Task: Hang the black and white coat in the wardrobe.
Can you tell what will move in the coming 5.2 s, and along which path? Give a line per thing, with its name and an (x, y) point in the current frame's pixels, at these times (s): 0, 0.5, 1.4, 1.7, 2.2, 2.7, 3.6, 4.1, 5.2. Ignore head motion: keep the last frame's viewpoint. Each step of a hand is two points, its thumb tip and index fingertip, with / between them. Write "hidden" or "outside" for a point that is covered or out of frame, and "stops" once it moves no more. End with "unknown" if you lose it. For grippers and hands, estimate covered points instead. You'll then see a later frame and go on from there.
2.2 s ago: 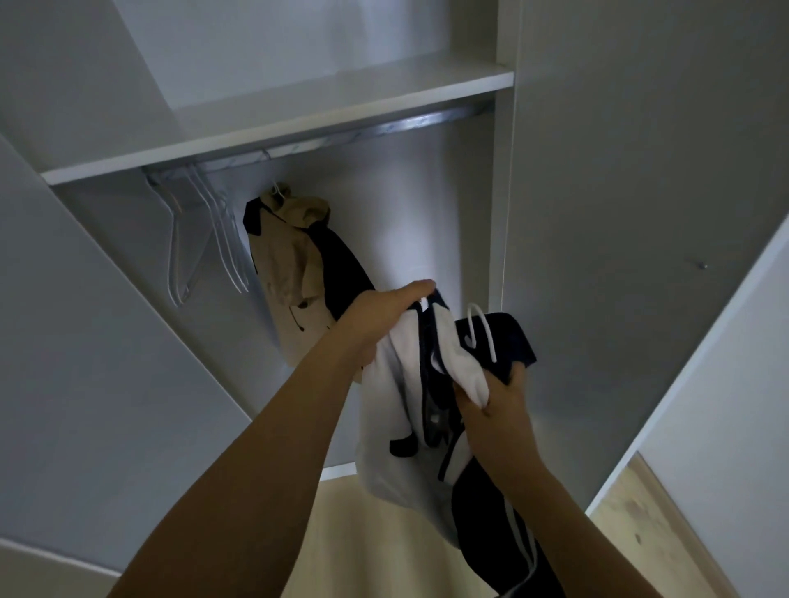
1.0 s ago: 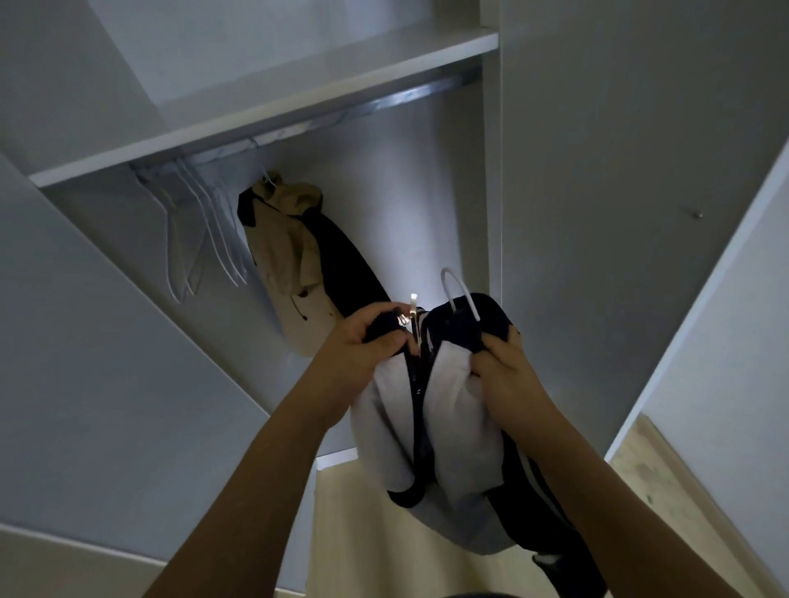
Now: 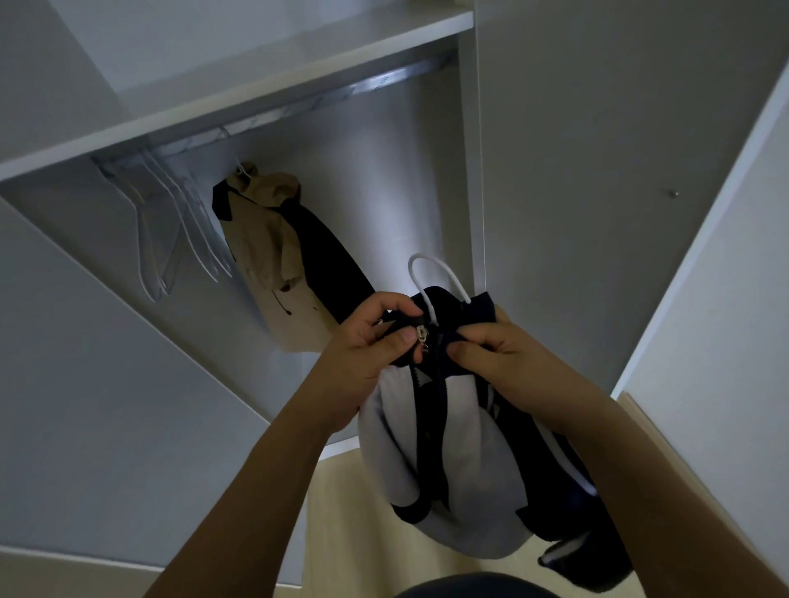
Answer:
black and white jacket on a hanger: (469, 438) (479, 441) (472, 404) (475, 405) (479, 404) (473, 385) (444, 417) (442, 414) (463, 400)
left hand: (413, 333)/(420, 315) (424, 333)/(433, 323) (434, 343)/(425, 347) (435, 332)/(440, 339) (436, 330)/(442, 349) (459, 351)/(447, 366) (374, 304)/(388, 324) (366, 310)/(379, 340) (450, 325)/(425, 336)
right hand: (447, 346)/(447, 371) (451, 353)/(450, 370) (447, 321)/(441, 330) (445, 315)/(439, 329) (458, 309)/(448, 323) (445, 286)/(432, 297) (419, 342)/(423, 353) (438, 330)/(439, 348) (438, 300)/(439, 311)

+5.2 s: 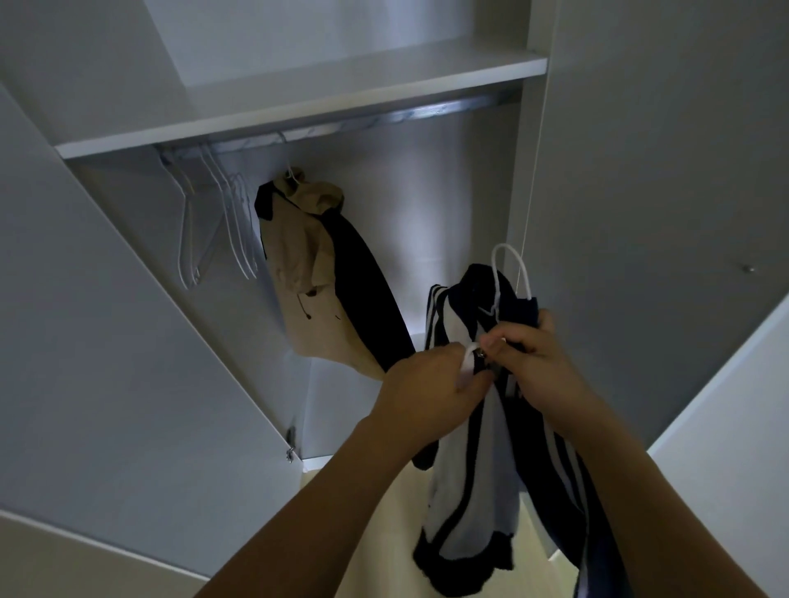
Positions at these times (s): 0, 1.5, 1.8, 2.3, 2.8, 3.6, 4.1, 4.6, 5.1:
black and white jacket on a hanger: (496, 446) (483, 406) (491, 375) (493, 411) (483, 398) (402, 299) (410, 253) (417, 252) (395, 236)
left hand: (491, 367)/(462, 373) (467, 340)/(459, 351) (437, 381)/(423, 396) (452, 339)/(439, 354) (377, 322)/(361, 345) (386, 239)/(389, 248) (375, 197)/(385, 204) (407, 203)/(409, 216) (342, 197)/(316, 204)
right hand: (481, 338)/(482, 351) (475, 306)/(473, 319) (508, 268)/(506, 276) (496, 255)/(491, 266) (476, 242)/(469, 259) (389, 189)/(382, 192) (354, 160)/(339, 156) (372, 169)/(376, 172) (359, 155)/(369, 164)

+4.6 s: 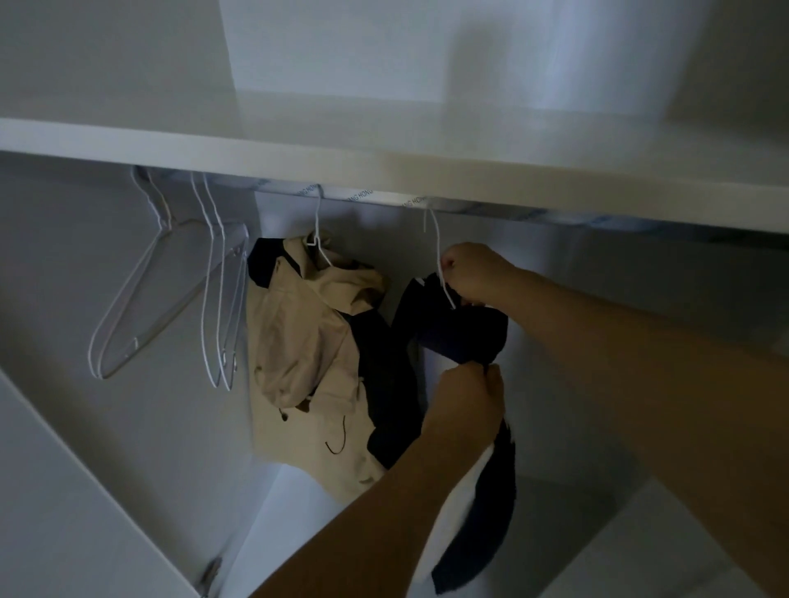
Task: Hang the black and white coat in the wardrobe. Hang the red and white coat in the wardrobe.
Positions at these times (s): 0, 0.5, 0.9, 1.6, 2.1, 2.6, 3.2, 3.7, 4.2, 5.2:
black and white jacket on a hanger: (481, 469) (448, 416) (406, 397) (360, 424) stops
tan and black hooded jacket on a hanger: (327, 364) (330, 380) (329, 393) (320, 389) (328, 363) stops
left hand: (489, 364)/(487, 398) (378, 310)/(332, 306) (331, 333)/(343, 307) (318, 324)/(312, 299) (467, 527)/(490, 459) unknown
right hand: (445, 276)/(450, 284) (431, 249)/(443, 269) (394, 228)/(401, 247) (399, 274)/(413, 262) outside unknown

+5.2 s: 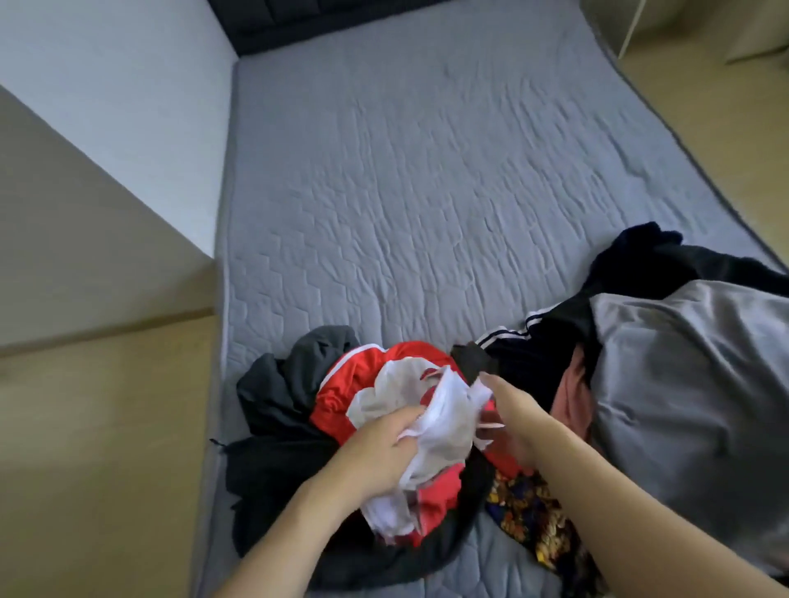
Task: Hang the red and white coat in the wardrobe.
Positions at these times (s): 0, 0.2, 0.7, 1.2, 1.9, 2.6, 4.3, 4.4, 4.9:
red and white jacket: (417, 432) (368, 458) hidden hidden hidden hidden outside outside outside
left hand: (408, 440)/(432, 423) outside/(335, 592) unknown
right hand: (474, 380)/(468, 403) (378, 385)/(370, 395) unknown

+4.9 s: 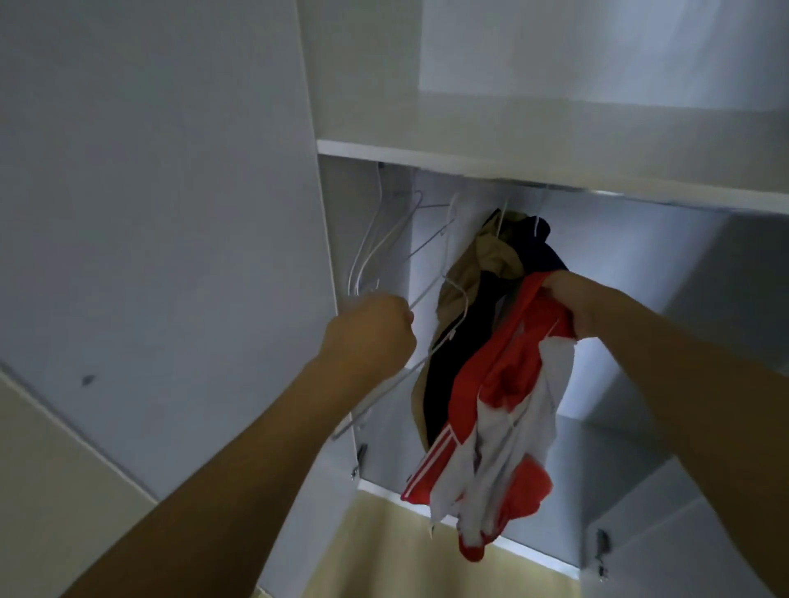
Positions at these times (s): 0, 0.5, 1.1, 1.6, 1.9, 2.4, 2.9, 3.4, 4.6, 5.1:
red and white jacket: (499, 413) (552, 431) (582, 435) (632, 455) (695, 486) outside outside (665, 420) (703, 487) (641, 505)
white wire hanger: (413, 333) (461, 400) (548, 391) (582, 310) (636, 293) outside outside outside outside (701, 338)
left hand: (395, 313)/(397, 331) (451, 364)/(434, 417) (528, 356)/(525, 377) (486, 272)/(479, 246) (588, 373)/(549, 301) (661, 424)/(653, 413) (648, 177)/(654, 199) (788, 113)/outside (514, 369)/(526, 360) (641, 372)/(646, 348)
right hand: (527, 289)/(519, 302) (567, 289)/(577, 316) (631, 279)/(621, 294) (652, 245)/(642, 297) (709, 214)/(705, 274) outside outside (785, 214)/(775, 240) outside (636, 391)/(644, 396)

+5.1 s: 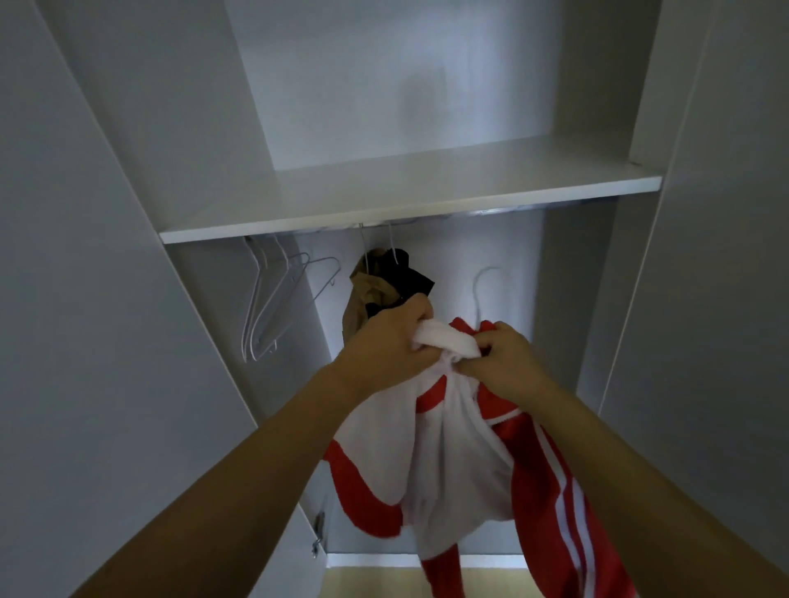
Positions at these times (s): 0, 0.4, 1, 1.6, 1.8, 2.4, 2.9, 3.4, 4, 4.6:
red and white jacket: (469, 450) (465, 444) (462, 456) (461, 463) (448, 457) (474, 476) (488, 462) (489, 488) (493, 499) (481, 512)
white wire hanger: (478, 308) (512, 313) (479, 344) (475, 340) (490, 340) (511, 359) (554, 349) (553, 370) (536, 382) (526, 382)
left hand: (436, 346)/(430, 327) (381, 367)/(391, 355) (399, 362)/(409, 353) (432, 348)/(436, 341) (397, 337)/(409, 334) (450, 354)/(458, 367) (448, 364)/(459, 359) (479, 377)/(461, 390) (484, 410)/(467, 420) (443, 406)/(447, 404)
right hand: (452, 363)/(459, 364) (476, 387)/(475, 332) (443, 422)/(449, 375) (454, 381)/(453, 387) (479, 379)/(473, 389) (496, 405)/(491, 410) (530, 381)/(519, 381) (520, 422)/(519, 388) (515, 424)/(496, 411) (521, 406)/(519, 405)

